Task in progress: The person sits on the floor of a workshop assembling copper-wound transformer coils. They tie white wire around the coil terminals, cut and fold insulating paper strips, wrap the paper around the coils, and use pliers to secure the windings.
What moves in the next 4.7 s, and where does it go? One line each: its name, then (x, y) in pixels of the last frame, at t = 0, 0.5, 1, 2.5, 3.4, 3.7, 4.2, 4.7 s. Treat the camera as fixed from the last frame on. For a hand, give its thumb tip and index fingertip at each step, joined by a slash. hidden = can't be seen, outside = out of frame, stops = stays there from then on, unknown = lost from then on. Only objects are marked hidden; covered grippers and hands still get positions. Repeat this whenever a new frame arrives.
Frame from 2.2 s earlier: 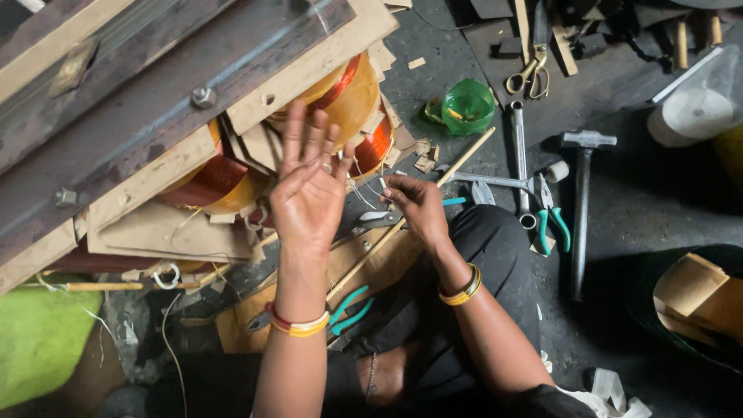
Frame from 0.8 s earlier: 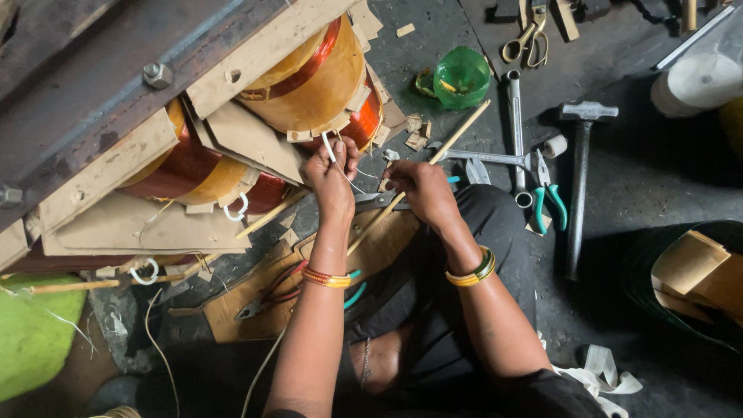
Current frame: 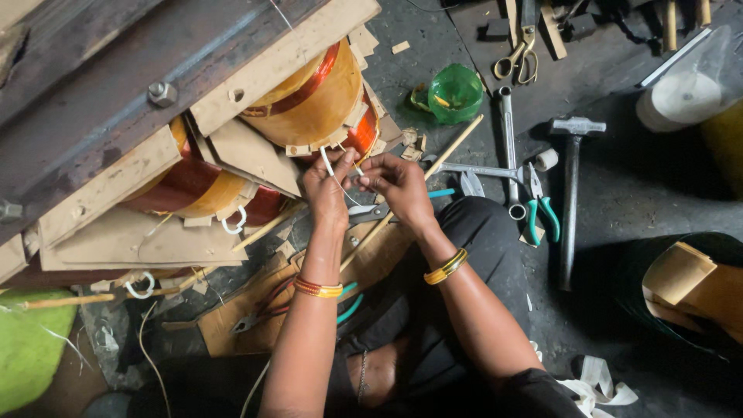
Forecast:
white sleeved terminal wire: (359, 171) (354, 159) (356, 164) (360, 164) (350, 151) (344, 147) stops
left hand: (350, 152)/(347, 153) (349, 152)/(354, 148) (350, 150)/(346, 150) (345, 151)/(355, 145) (349, 136)/(357, 131) (330, 164)/(327, 160) (348, 145)/(341, 158) (334, 166)/(336, 158)
right hand: (365, 177)/(363, 166) (356, 161)/(365, 157) (359, 176)/(358, 170) (375, 178)/(374, 187) (360, 166)/(358, 165) (351, 162)/(346, 162) (348, 171)/(347, 166) (346, 160)/(342, 159)

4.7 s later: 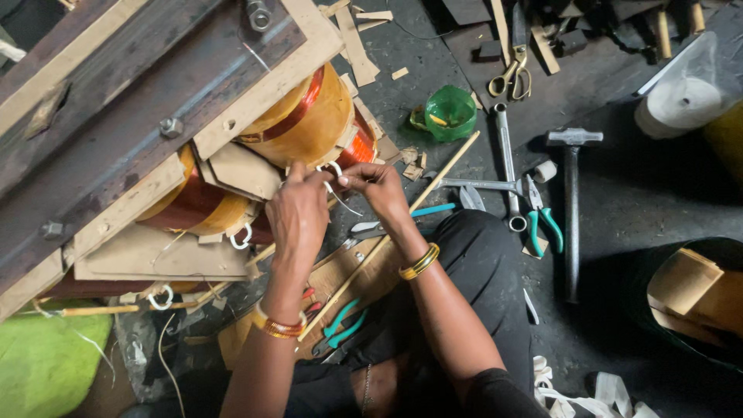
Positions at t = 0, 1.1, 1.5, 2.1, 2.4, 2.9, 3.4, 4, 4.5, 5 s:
left hand: (326, 184)/(328, 176) (329, 179)/(335, 175) (334, 171)/(335, 170) stops
right hand: (340, 178)/(337, 177) (338, 180)/(331, 177) (341, 179)/(337, 180) (337, 167)/(328, 182) (348, 181)/(349, 168) (341, 180)/(341, 171) (360, 169)/(379, 156) (338, 182)/(345, 178) (373, 167)/(377, 173) (336, 187)/(342, 175)

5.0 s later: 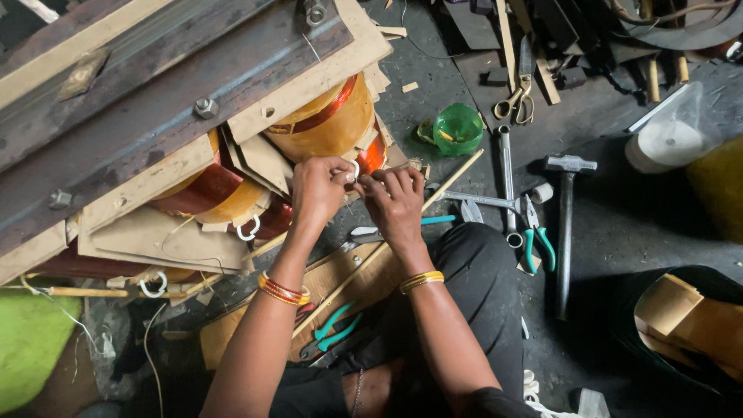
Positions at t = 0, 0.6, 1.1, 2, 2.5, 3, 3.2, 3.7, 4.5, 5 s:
right hand: (355, 186)/(363, 175) (366, 179)/(370, 170) (362, 181)/(366, 176) (365, 188)/(366, 175) (360, 184)/(363, 176) (353, 175)/(351, 184) (362, 181)/(365, 179) (357, 175)/(354, 179) (362, 176)/(357, 184) (369, 193)/(368, 178)

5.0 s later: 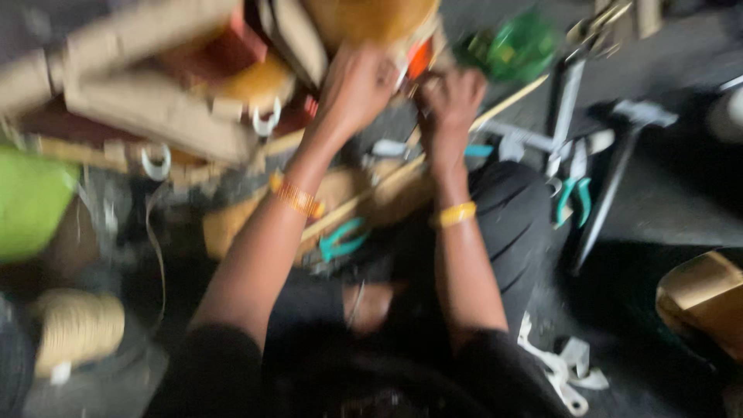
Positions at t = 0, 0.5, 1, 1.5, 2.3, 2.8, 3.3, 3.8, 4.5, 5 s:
white sleeved terminal wire: (401, 72) (399, 71) (397, 70) (400, 70) (404, 65) (403, 65) (403, 71) (406, 62) (427, 72) hidden
teal-handled cutting pliers: (338, 244) (338, 244) (352, 229) (345, 222) (401, 123) (403, 119) (397, 132) (409, 230) stops
curled tan insulating paper sheet: (700, 282) (700, 282) (700, 282) (700, 282) (700, 282) (700, 282) (700, 282) (700, 282) (700, 282) (722, 291)
left hand: (397, 67)/(390, 70) (406, 75)/(403, 92) (395, 79)/(393, 77) (397, 78)/(392, 76) (399, 81)/(397, 71) (399, 82)/(395, 70) (393, 85)/(388, 85) (394, 83)/(390, 80) (484, 192)/(499, 172) (675, 281)/(716, 279)
right hand: (414, 99)/(419, 78) (415, 84)/(404, 93) (336, 245)/(335, 227) (347, 233)/(351, 221) (389, 136)/(382, 131) (390, 132)/(384, 133) (389, 150)/(391, 156) (418, 193)/(415, 185) (719, 299)/outside (718, 316)/outside

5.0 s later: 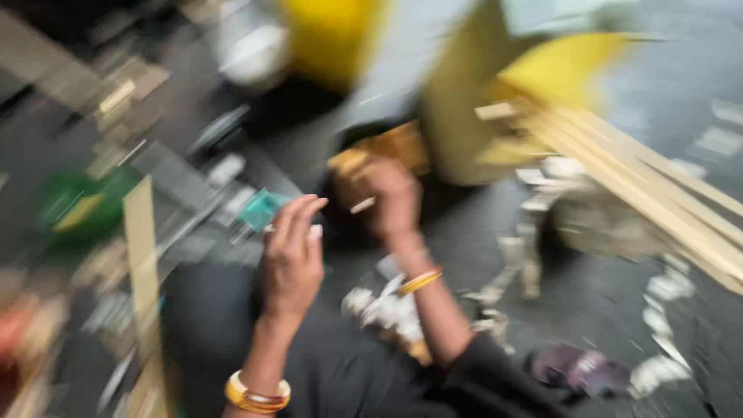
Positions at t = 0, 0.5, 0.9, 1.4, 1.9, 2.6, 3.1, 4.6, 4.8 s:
long tan insulating paper strip: hidden hidden hidden (365, 178) (369, 170) (478, 181) outside outside outside
curled tan insulating paper sheet: (352, 176) (362, 150) (356, 152) (350, 155) (349, 159) (344, 190) stops
left hand: (309, 230)/(314, 207) (347, 185)/(352, 163) (353, 187)/(353, 167) (358, 192)/(352, 167) (362, 189)/(354, 168) (283, 213)/(259, 178) unknown
right hand: (367, 190)/(363, 177) (354, 187)/(361, 171) (358, 180)/(366, 173) (358, 175)/(364, 170) (383, 163)/(392, 152) (408, 225)/(424, 219) outside/(256, 415) (257, 319)/(260, 316) (261, 328)/(258, 324)

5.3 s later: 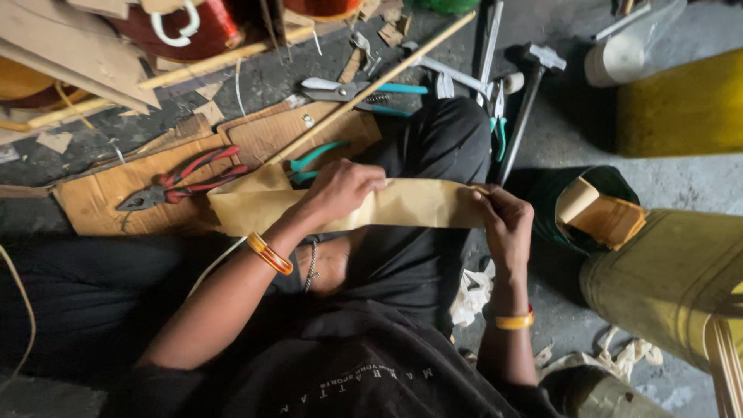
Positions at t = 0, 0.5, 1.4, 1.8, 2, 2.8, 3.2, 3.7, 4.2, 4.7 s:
long tan insulating paper strip: (342, 204) (326, 212) (244, 193) stops
short folded tan paper strip: hidden hidden (440, 198) (445, 202) (443, 202) (448, 206) (449, 206) (452, 204) (446, 196) (472, 193)
left hand: (383, 183)/(375, 187) (382, 175)/(374, 186) (421, 183)/(425, 175) (408, 184)/(421, 189) (421, 195)/(420, 190) (416, 201)/(430, 200) (416, 205)/(425, 202) (421, 202)/(433, 203) (420, 198)/(428, 200) (416, 207)/(419, 209)
right hand: (476, 195)/(470, 191) (472, 196)/(466, 192) (491, 204)/(490, 197) (496, 214)/(487, 207) (485, 213)/(486, 204) (496, 219)/(488, 213) (480, 208)/(482, 203) (481, 199)/(480, 199) (475, 188)/(473, 191) (424, 147)/(444, 109)

